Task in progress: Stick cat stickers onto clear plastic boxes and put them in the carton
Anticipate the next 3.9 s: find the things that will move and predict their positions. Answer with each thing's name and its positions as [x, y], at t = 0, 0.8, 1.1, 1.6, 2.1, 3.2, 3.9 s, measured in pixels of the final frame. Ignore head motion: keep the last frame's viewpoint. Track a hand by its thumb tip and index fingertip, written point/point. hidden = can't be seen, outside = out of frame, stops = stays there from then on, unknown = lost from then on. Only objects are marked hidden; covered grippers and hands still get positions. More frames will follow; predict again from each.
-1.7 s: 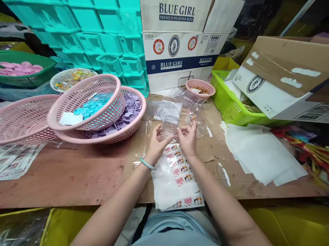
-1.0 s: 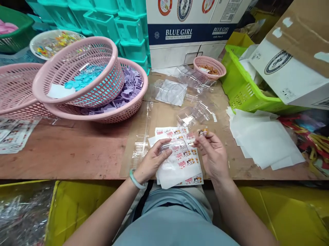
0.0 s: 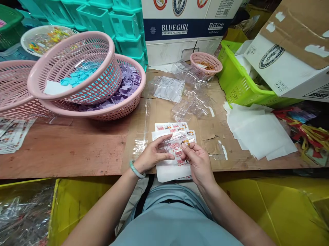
clear plastic box: [173, 143] [173, 142] [173, 141] [176, 141] [144, 138] [127, 126] [127, 126]
partly used cat sticker sheet: [175, 156] [175, 156] [175, 156] [175, 156] [172, 156] [160, 148] [154, 143]
left hand: [175, 158]/[174, 135] [175, 153]/[174, 136] [176, 146]/[173, 136] [176, 149]/[172, 137] [143, 144]/[140, 131] [163, 157]/[165, 152] [159, 164]/[157, 154]
right hand: [183, 145]/[185, 151] [181, 144]/[184, 150] [179, 145]/[182, 151] [179, 144]/[188, 134] [178, 135]/[175, 131] [173, 161]/[172, 151] [193, 148]/[191, 139]

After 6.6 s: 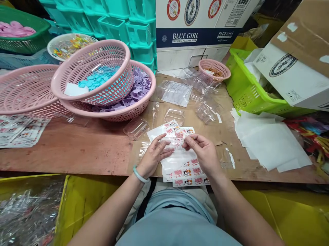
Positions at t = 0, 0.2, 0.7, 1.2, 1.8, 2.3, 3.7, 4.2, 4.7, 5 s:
clear plastic box: [174, 143] [173, 144] [173, 145] [175, 146] [176, 146] [173, 145] [123, 148] stops
partly used cat sticker sheet: [171, 149] [171, 149] [171, 149] [171, 149] [171, 149] [171, 149] [167, 145] [170, 146] [164, 150] [162, 150]
cat sticker: [181, 139] [178, 144] [176, 148] [177, 148] [177, 148] [175, 149] hidden hidden hidden hidden
left hand: [164, 140]/[166, 134] [163, 139]/[166, 134] [166, 139]/[167, 135] [168, 140]/[168, 135] [168, 140]/[168, 134] [173, 146]/[166, 136] [127, 158]/[115, 141] [163, 159]/[169, 163] [163, 154]/[165, 148] [164, 158]/[166, 149]
right hand: [185, 138]/[184, 141] [181, 144]/[181, 148] [181, 147]/[181, 151] [181, 147]/[180, 152] [180, 147]/[181, 153] [180, 147]/[180, 152] [154, 159]/[153, 145] [171, 175]/[163, 170] [171, 163]/[171, 149] [174, 157]/[173, 148]

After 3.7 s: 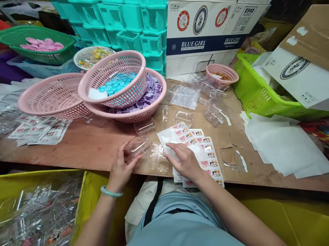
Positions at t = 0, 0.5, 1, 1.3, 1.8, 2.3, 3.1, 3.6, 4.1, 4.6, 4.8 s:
partly used cat sticker sheet: [179, 145] [182, 146] [177, 149] [175, 150] [175, 151] [175, 151] [177, 152] [175, 151] [179, 154] [182, 158] [181, 158]
left hand: [141, 156]/[130, 140] [176, 158]/[181, 162] [175, 153]/[177, 148] [177, 157]/[177, 149] [177, 165]/[180, 154] [177, 165]/[179, 153] [176, 166]/[180, 152] [179, 155]/[180, 149] [173, 158]/[167, 146] [186, 148]/[192, 147] [178, 148]/[180, 144]
right hand: [167, 158]/[165, 145] [183, 174]/[176, 168] [183, 163]/[184, 149] [185, 156]/[185, 148] [187, 154]/[182, 152] [185, 157]/[183, 151] [192, 150]/[186, 148] [187, 155]/[184, 149] [224, 137]/[218, 134] [185, 156]/[185, 141] [191, 152]/[195, 138]

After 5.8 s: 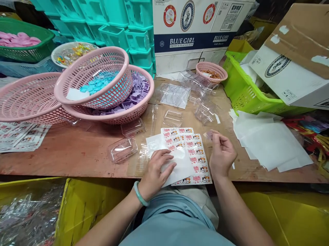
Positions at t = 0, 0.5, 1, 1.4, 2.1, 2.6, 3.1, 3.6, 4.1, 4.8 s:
clear plastic box: [173, 118] [173, 118] [177, 116] [174, 132] [179, 140] [177, 148] [176, 151] [176, 151] [175, 151] [178, 148]
cat sticker: [210, 136] [181, 141] [192, 106] [204, 128] [201, 127] [191, 146] [186, 149] [181, 153] stops
left hand: [175, 163]/[177, 157] [175, 144]/[176, 145] [173, 112]/[171, 109] [170, 142]/[161, 126] [176, 147]/[171, 132] [169, 148]/[173, 142] [170, 150]/[174, 142] [171, 151]/[174, 142] [173, 152]/[174, 143] [177, 154]/[174, 145]
right hand: [208, 138]/[206, 135] [187, 143]/[188, 133] [179, 119]/[193, 108] [191, 143]/[204, 127] [186, 135]/[196, 131] [187, 146]/[188, 152] [182, 151]/[187, 160] [181, 152]/[187, 161] [180, 150]/[187, 161] [191, 146]/[194, 150]

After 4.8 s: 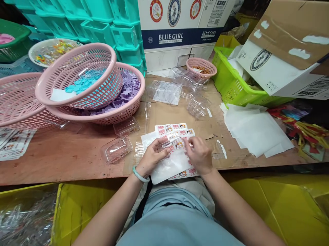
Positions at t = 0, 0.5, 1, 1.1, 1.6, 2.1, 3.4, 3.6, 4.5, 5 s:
clear plastic box: [172, 143] [170, 141] [150, 113] stops
clear plastic box: hidden hidden [171, 93] [170, 93] [176, 110] [179, 111] stops
cat sticker: hidden hidden hidden hidden hidden hidden hidden [174, 144] [196, 135] [198, 129]
left hand: [171, 149]/[168, 141] [170, 146]/[168, 136] [152, 121]/[151, 109] [155, 121]/[154, 110] [170, 124]/[168, 118] [149, 153]/[148, 148] [166, 156]/[168, 146] [166, 155]/[168, 148] [161, 158]/[160, 147] [163, 143]/[172, 144]
right hand: [185, 140]/[188, 144] [178, 135]/[175, 129] [174, 97]/[175, 99] [173, 94]/[173, 99] [174, 112]/[173, 115] [173, 159]/[171, 143] [174, 155]/[170, 145] [174, 152]/[170, 149] [201, 130]/[197, 129] [165, 160]/[164, 147]

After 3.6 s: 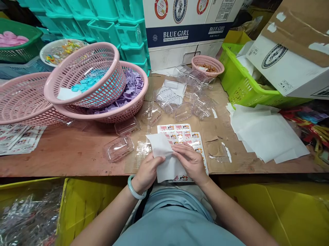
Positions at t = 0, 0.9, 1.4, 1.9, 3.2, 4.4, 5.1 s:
clear plastic box: [182, 112] [182, 112] [182, 112] [182, 112] [166, 144] [166, 147] [166, 147]
partly used cat sticker sheet: [165, 156] [167, 156] [164, 159] [172, 157] [166, 161] stops
cat sticker: [175, 145] [199, 137] [201, 130] [204, 123] [171, 142] [166, 152] [166, 152]
left hand: [166, 157]/[169, 149] [161, 159]/[161, 148] [164, 145]/[173, 146] [177, 129]/[176, 123] [158, 153]/[162, 140] [159, 156]/[162, 142] [158, 156]/[163, 142]
right hand: [175, 153]/[171, 150] [204, 131]/[200, 130] [166, 162]/[164, 148] [208, 124]/[205, 126] [175, 142]/[177, 144] [169, 149]/[174, 152] [170, 149]/[175, 152]

